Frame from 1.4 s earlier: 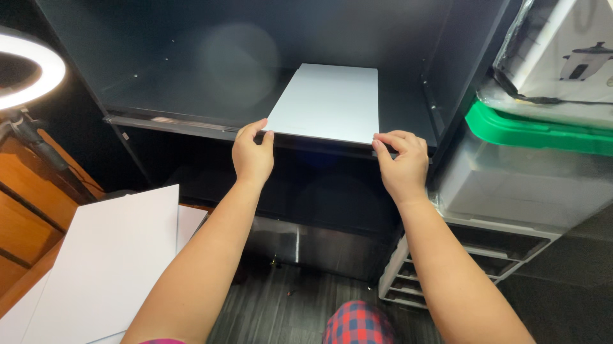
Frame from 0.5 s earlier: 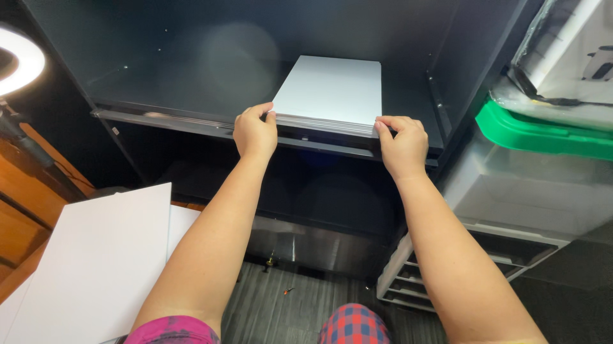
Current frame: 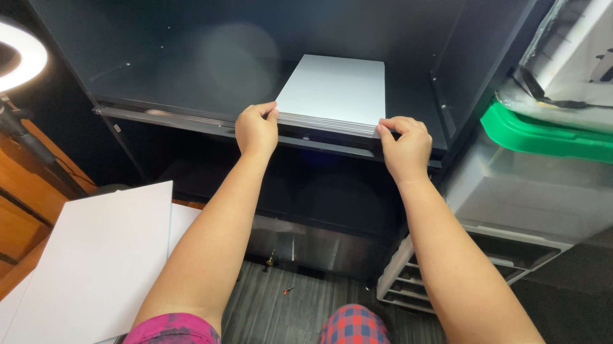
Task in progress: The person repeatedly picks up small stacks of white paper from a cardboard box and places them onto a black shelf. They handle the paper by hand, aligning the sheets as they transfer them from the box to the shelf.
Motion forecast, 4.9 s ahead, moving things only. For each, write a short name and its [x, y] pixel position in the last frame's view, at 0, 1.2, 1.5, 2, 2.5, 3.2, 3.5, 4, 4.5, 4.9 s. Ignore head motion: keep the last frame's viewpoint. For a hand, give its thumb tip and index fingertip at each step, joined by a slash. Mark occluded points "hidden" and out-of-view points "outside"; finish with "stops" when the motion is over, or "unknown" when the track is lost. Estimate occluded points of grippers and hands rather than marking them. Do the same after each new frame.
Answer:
white paper sheet: [336, 87] [337, 88] [317, 92] stops
left hand: [276, 114]/[275, 107] [274, 116]/[274, 107] [256, 171]/[256, 158] [59, 328]/[58, 313] outside outside outside outside outside outside
right hand: [380, 127]/[381, 122] [382, 130]/[383, 123] [367, 146]/[370, 139] [259, 216]/[256, 214] [171, 287]/[173, 266] [134, 311]/[163, 260] [137, 308]/[149, 267] [135, 311]/[147, 270] [139, 319]/[173, 272] [148, 308]/[169, 271]

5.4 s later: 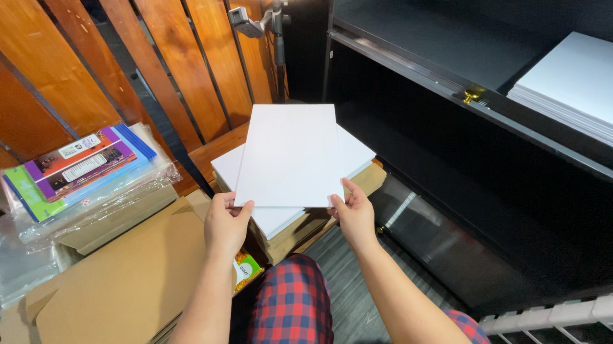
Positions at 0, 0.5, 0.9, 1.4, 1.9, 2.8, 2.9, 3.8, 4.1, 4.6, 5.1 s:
white paper sheet: [291, 153] [288, 153] [289, 152] [288, 152] [288, 151] [353, 112] [384, 96] outside outside outside outside
left hand: [251, 205]/[234, 198] [250, 206]/[245, 194] [251, 205]/[247, 194] [252, 204]/[248, 193] [253, 205]/[240, 192] [303, 178]/[276, 151] [331, 164]/[301, 131] [522, 117]/[496, 95] [531, 115]/[506, 95] [528, 118]/[517, 94] [531, 102]/[525, 86]
right hand: [334, 197]/[345, 180] [338, 189]/[342, 173] [331, 191]/[341, 173] [330, 190]/[340, 172] [332, 192]/[351, 176] [424, 161]/[426, 140] [458, 154]/[463, 132] outside outside outside outside

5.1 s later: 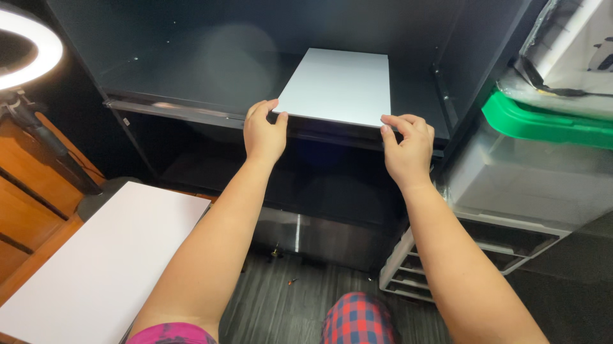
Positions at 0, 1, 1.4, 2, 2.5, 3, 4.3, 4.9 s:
left hand: [285, 116]/[276, 105] [279, 104]/[280, 97] [279, 104]/[280, 97] [279, 104]/[280, 97] [260, 148]/[258, 138] [79, 298]/[78, 288] [85, 339]/[73, 326] [27, 313]/outside
right hand: [383, 130]/[382, 121] [383, 116]/[381, 110] [384, 116]/[382, 110] [384, 116]/[382, 110] [389, 127]/[388, 120] [275, 206]/[270, 201] [155, 314]/[136, 290] [140, 322]/[162, 274]

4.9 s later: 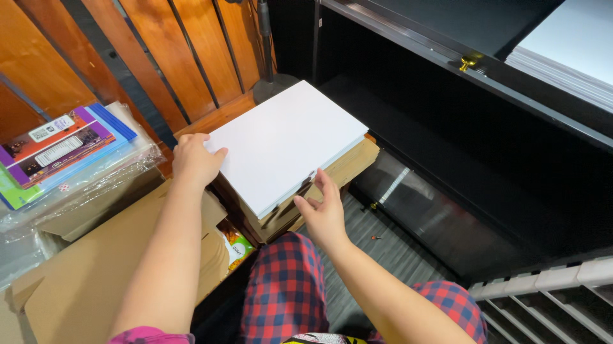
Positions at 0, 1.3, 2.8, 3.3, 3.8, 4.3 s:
left hand: [225, 151]/[208, 140] [227, 177]/[201, 167] [240, 196]/[215, 178] [244, 196]/[225, 181] [247, 200]/[222, 183] [246, 191]/[220, 173]
right hand: [296, 200]/[320, 172] [306, 188]/[325, 166] [328, 179]/[340, 157] [327, 181]/[338, 159] [326, 185]/[339, 162] [341, 179]/[344, 154]

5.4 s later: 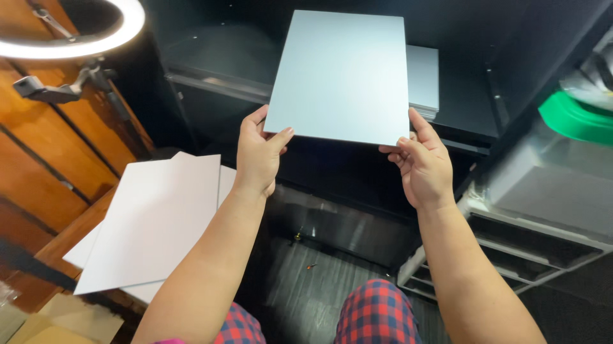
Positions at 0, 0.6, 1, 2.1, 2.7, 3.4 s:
white paper sheet: [342, 75] [386, 85] [388, 86] [392, 77] [392, 71] [394, 68]
left hand: [291, 130]/[266, 110] [334, 113]/[314, 99] [331, 112]/[313, 100] [328, 98]/[327, 86] [327, 90]/[329, 80] [330, 87]/[332, 81]
right hand: [402, 141]/[410, 110] [432, 135]/[443, 116] [435, 135]/[446, 118] [437, 125]/[440, 116] [438, 115]/[440, 107] [441, 110]/[441, 103]

